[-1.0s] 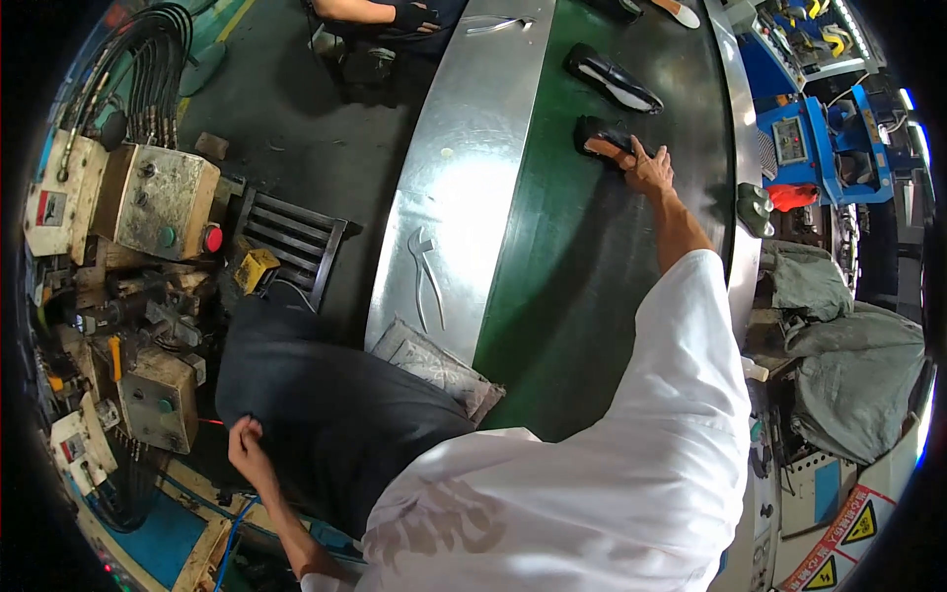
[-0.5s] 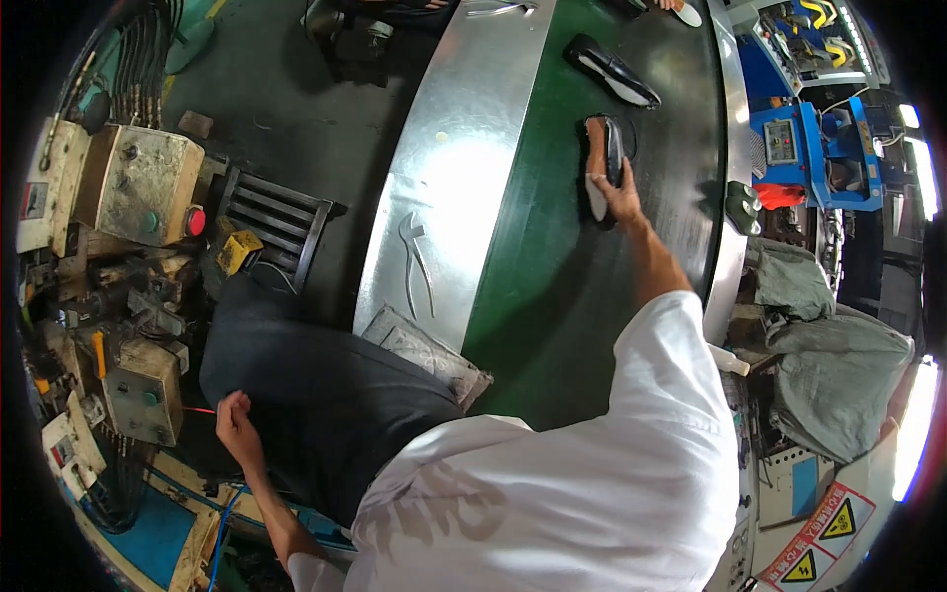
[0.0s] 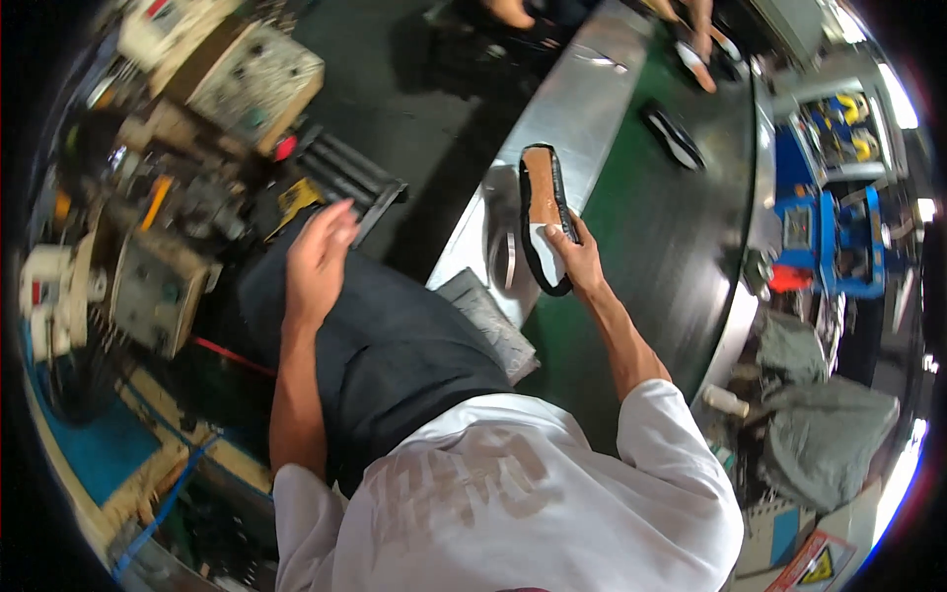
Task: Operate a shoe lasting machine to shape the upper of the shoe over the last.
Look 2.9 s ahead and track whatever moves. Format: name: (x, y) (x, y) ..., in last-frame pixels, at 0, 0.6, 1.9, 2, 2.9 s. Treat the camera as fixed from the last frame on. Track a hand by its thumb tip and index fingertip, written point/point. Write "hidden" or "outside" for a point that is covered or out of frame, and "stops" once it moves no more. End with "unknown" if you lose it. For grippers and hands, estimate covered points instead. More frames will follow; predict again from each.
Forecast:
black shoe on a last with tan and white insole: (546, 219) (280, 342) (112, 168) (107, 174) (105, 162)
left hand: (343, 229)/(349, 205) (220, 346)/(232, 348) (288, 292)/(268, 279) (286, 294)/(266, 281) (277, 303)/(261, 290)
right hand: (547, 228)/(562, 212) (284, 336)/(282, 286) (148, 202)/(116, 182) (139, 208)/(107, 192) (128, 192)/(102, 170)

